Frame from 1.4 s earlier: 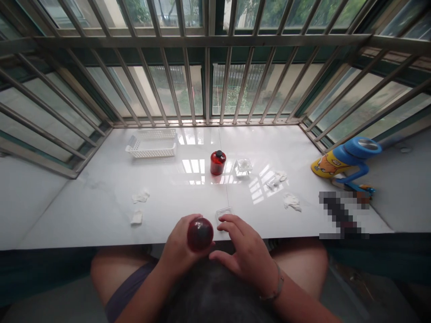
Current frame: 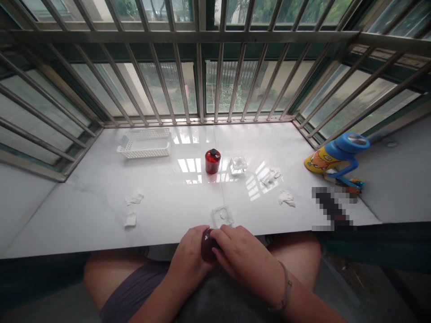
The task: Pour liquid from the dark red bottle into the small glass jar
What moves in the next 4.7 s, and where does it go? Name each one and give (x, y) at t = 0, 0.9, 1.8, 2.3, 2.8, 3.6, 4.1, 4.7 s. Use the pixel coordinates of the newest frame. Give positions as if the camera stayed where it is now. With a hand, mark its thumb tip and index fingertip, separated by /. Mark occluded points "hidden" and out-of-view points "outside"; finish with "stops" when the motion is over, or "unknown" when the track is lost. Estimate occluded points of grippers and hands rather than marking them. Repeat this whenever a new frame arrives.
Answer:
dark red bottle: (208, 246) (209, 245) (205, 241) (212, 250) (228, 253) (236, 250) (255, 226) (241, 223)
black bottle cap: (213, 242) (214, 243) (250, 200) stops
small square glass jar: (222, 217) (222, 217) (222, 217) (222, 217) (222, 217) (221, 218) (221, 219) (208, 227)
left hand: (210, 251)/(210, 230) (212, 250)/(210, 229) (211, 250)/(202, 225) (228, 273)/(217, 227) (232, 300)/(225, 224) (240, 300)/(228, 219) (224, 230)/(214, 207) (214, 240)/(207, 208)
right hand: (213, 251)/(212, 240) (219, 250)/(213, 241) (251, 204)/(251, 201) (235, 237)/(221, 225) (243, 263)/(215, 231) (221, 263)/(228, 228) (243, 231)/(256, 211) (238, 231)/(243, 210)

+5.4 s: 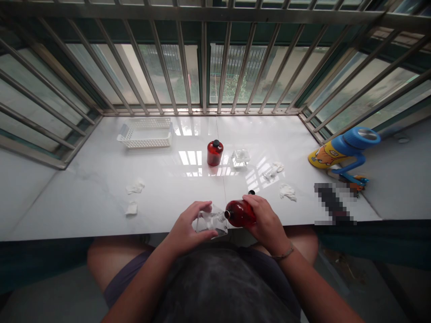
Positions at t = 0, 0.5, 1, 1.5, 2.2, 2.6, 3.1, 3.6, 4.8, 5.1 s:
right hand: (245, 215)/(243, 197) (246, 211)/(241, 193) (249, 210)/(238, 194) (253, 208)/(239, 193) (251, 208)/(239, 192) (252, 206)/(239, 191) (252, 203)/(237, 191) (253, 203)/(236, 190) stops

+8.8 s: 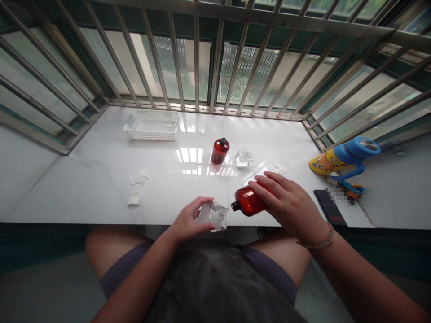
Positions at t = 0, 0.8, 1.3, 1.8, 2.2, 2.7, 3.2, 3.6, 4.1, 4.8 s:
right hand: (265, 195)/(249, 185) (264, 193)/(248, 185) (266, 192)/(248, 183) (264, 191)/(247, 183) (266, 191)/(245, 183) (265, 190)/(246, 182) (263, 189)/(245, 182) (264, 188)/(245, 182) (265, 188)/(244, 183) (262, 186)/(242, 181)

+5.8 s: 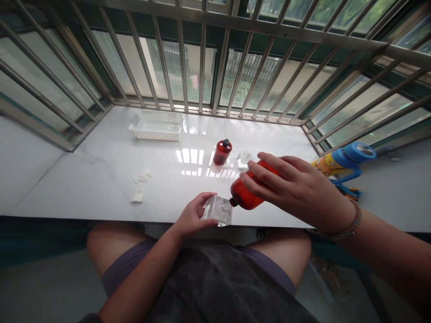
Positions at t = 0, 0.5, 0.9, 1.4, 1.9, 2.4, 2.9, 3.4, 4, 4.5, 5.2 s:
dark red bottle: (251, 188) (250, 187) (249, 186) (249, 186) (245, 193) (240, 207) (235, 201) (234, 199) (237, 198) stops
black bottle cap: hidden hidden hidden hidden hidden (255, 193) (255, 193) (255, 193) (257, 194) (245, 193) (244, 193)
small square glass jar: (218, 210) (218, 211) (217, 210) (219, 210) (216, 208) (210, 196) (209, 188) stops
left hand: (217, 225)/(215, 196) (217, 226)/(216, 196) (217, 225)/(216, 196) (218, 224)/(217, 195) (217, 225)/(214, 196) (205, 209)/(200, 189) (201, 200)/(195, 185) (198, 202)/(192, 179) (247, 212)/(245, 183) (244, 205)/(248, 187) (243, 205)/(245, 186)
right hand: (263, 183)/(240, 183) (261, 182)/(236, 185) (260, 183)/(235, 188) (261, 182)/(235, 187) (259, 186)/(238, 180) (232, 216)/(243, 194) (228, 208)/(237, 190) (252, 201)/(256, 188) (260, 199)/(258, 188) (249, 198)/(246, 187) (249, 201)/(259, 188)

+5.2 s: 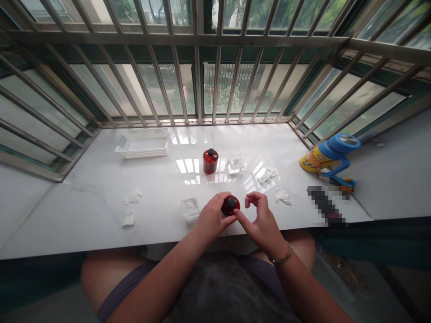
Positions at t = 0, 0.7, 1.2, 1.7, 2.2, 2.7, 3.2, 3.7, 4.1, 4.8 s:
dark red bottle: (230, 207) (230, 207) (218, 191) (204, 178) stops
black bottle cap: (231, 204) (231, 203) (218, 186) (204, 170) stops
small square glass jar: (190, 210) (190, 210) (190, 210) (190, 210) (194, 212) (211, 215) (217, 217) (217, 218) (218, 217) (251, 195)
white pump dispenser top: (265, 178) (265, 178) (266, 179) (267, 180) (233, 203) (220, 209) (221, 214) (222, 213) (224, 213) (254, 189)
left hand: (234, 215)/(233, 196) (235, 214)/(232, 195) (227, 197)/(220, 180) (210, 180)/(199, 162) (196, 220)/(192, 201) (215, 225)/(213, 204) (221, 226)/(218, 205) (219, 225)/(219, 205) (220, 224)/(219, 205) (206, 190)/(188, 172)
right hand: (237, 212)/(246, 196) (235, 207)/(237, 197) (264, 186)/(258, 176) (271, 179)/(265, 176) (229, 207)/(229, 199) (220, 215)/(219, 207) (219, 226)/(231, 203) (221, 223)/(231, 207) (219, 216)/(228, 209) (252, 191)/(266, 192)

